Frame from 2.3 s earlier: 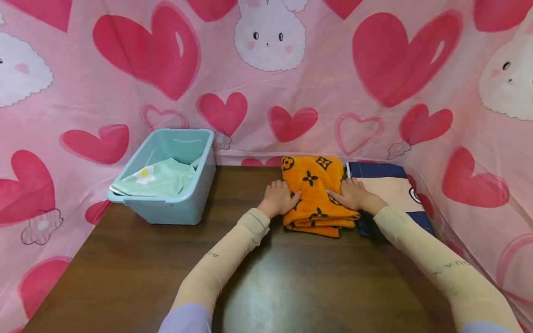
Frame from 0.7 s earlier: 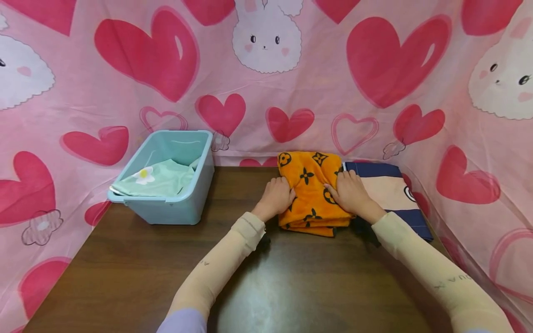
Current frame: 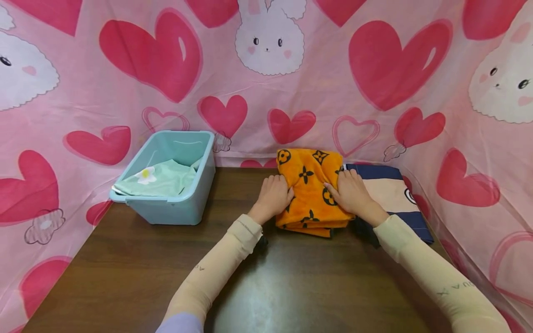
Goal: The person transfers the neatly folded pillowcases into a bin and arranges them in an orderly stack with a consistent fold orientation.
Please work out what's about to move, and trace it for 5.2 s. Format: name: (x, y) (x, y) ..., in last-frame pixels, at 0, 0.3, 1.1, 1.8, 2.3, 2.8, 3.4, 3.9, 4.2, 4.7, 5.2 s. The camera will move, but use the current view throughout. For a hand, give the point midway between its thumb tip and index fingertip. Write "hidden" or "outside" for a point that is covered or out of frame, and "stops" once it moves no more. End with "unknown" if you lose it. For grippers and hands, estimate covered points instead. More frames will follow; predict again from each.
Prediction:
orange patterned pillowcase: (311, 190) (310, 189) (304, 187) (297, 182) (293, 182) (289, 181) (284, 181) (283, 180) (282, 178) (279, 177) (276, 175)
left hand: (288, 188) (285, 187) (279, 186) (271, 182) (267, 181) (263, 180) (258, 179) (257, 177) (256, 176) (253, 174) (249, 172)
right hand: (335, 185) (332, 184) (327, 182) (319, 177) (316, 176) (311, 174) (306, 175) (305, 172) (304, 171) (302, 169) (299, 169)

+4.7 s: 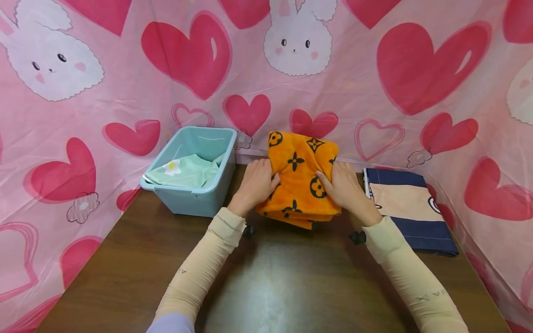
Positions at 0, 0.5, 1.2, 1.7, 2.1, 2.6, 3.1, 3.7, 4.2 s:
orange patterned pillowcase: (300, 176) (297, 174) (293, 171) (292, 170) (289, 169) (286, 166) (283, 162) (280, 158) (277, 155)
left hand: (274, 172) (271, 170) (267, 167) (265, 166) (262, 166) (258, 163) (254, 159) (252, 155) (249, 151)
right hand: (323, 170) (320, 169) (316, 167) (314, 165) (312, 165) (307, 160) (304, 157) (302, 154) (302, 152)

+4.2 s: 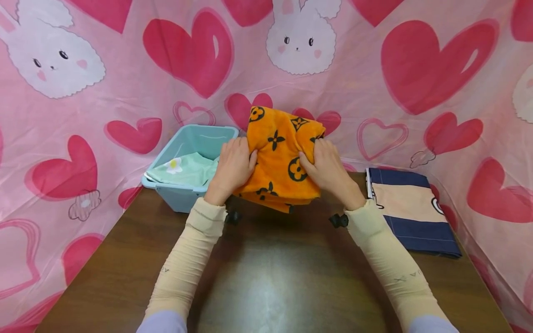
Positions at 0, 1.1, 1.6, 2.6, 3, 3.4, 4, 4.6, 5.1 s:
orange patterned pillowcase: (279, 154) (270, 146) (267, 143) (260, 141) (257, 140) (252, 139) (246, 138) (240, 133) (232, 128)
left hand: (251, 150) (241, 141) (236, 137) (228, 135) (225, 133) (219, 133) (213, 132) (205, 127) (194, 121)
right hand: (305, 152) (299, 144) (294, 140) (287, 137) (284, 135) (278, 133) (273, 132) (267, 127) (259, 123)

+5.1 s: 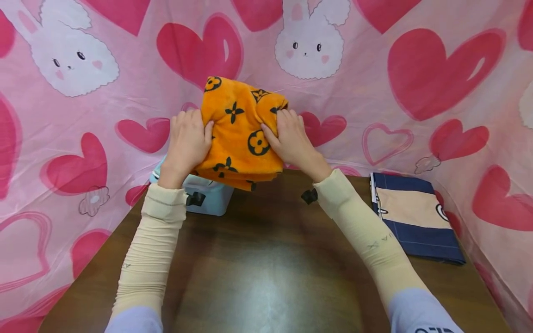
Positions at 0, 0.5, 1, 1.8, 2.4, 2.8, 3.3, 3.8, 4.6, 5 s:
orange patterned pillowcase: (241, 130) (231, 127) (227, 124) (216, 119) (208, 116) (201, 118) (198, 123) (194, 126) (202, 133) (197, 140)
left hand: (204, 121) (195, 118) (190, 115) (182, 107) (175, 104) (168, 104) (166, 109) (163, 110) (165, 121) (164, 127)
right hand: (267, 125) (259, 122) (254, 120) (246, 117) (239, 116) (232, 116) (231, 122) (226, 124) (225, 131) (222, 136)

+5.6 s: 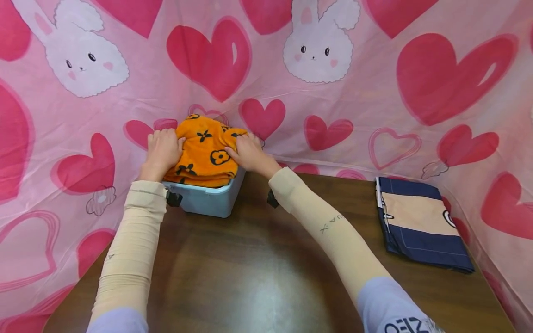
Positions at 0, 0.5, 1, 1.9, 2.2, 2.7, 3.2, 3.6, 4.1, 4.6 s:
orange patterned pillowcase: (207, 151) (206, 154) (207, 156) (208, 160) stops
left hand: (175, 138) (177, 143) (180, 147) (185, 159) (186, 161) (189, 153) (229, 150) (261, 163) (274, 176) (283, 186)
right hand: (230, 150) (229, 154) (227, 157) (225, 155) (226, 154) (235, 150) (265, 160) (284, 168) (300, 177) (313, 181)

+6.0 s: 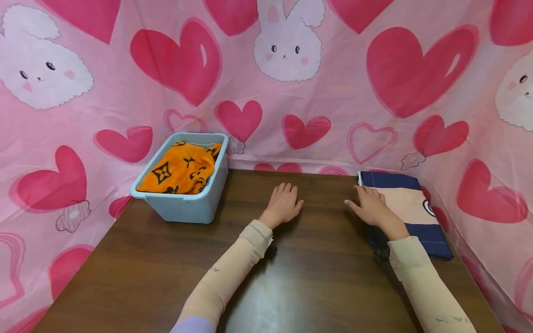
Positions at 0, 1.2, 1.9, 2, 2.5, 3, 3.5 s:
left hand: (299, 196) (352, 218) (367, 219) (367, 217) (370, 217) (369, 220) (366, 219)
right hand: (352, 194) (425, 210) (421, 215) (423, 215) (423, 218) (422, 215) (421, 212)

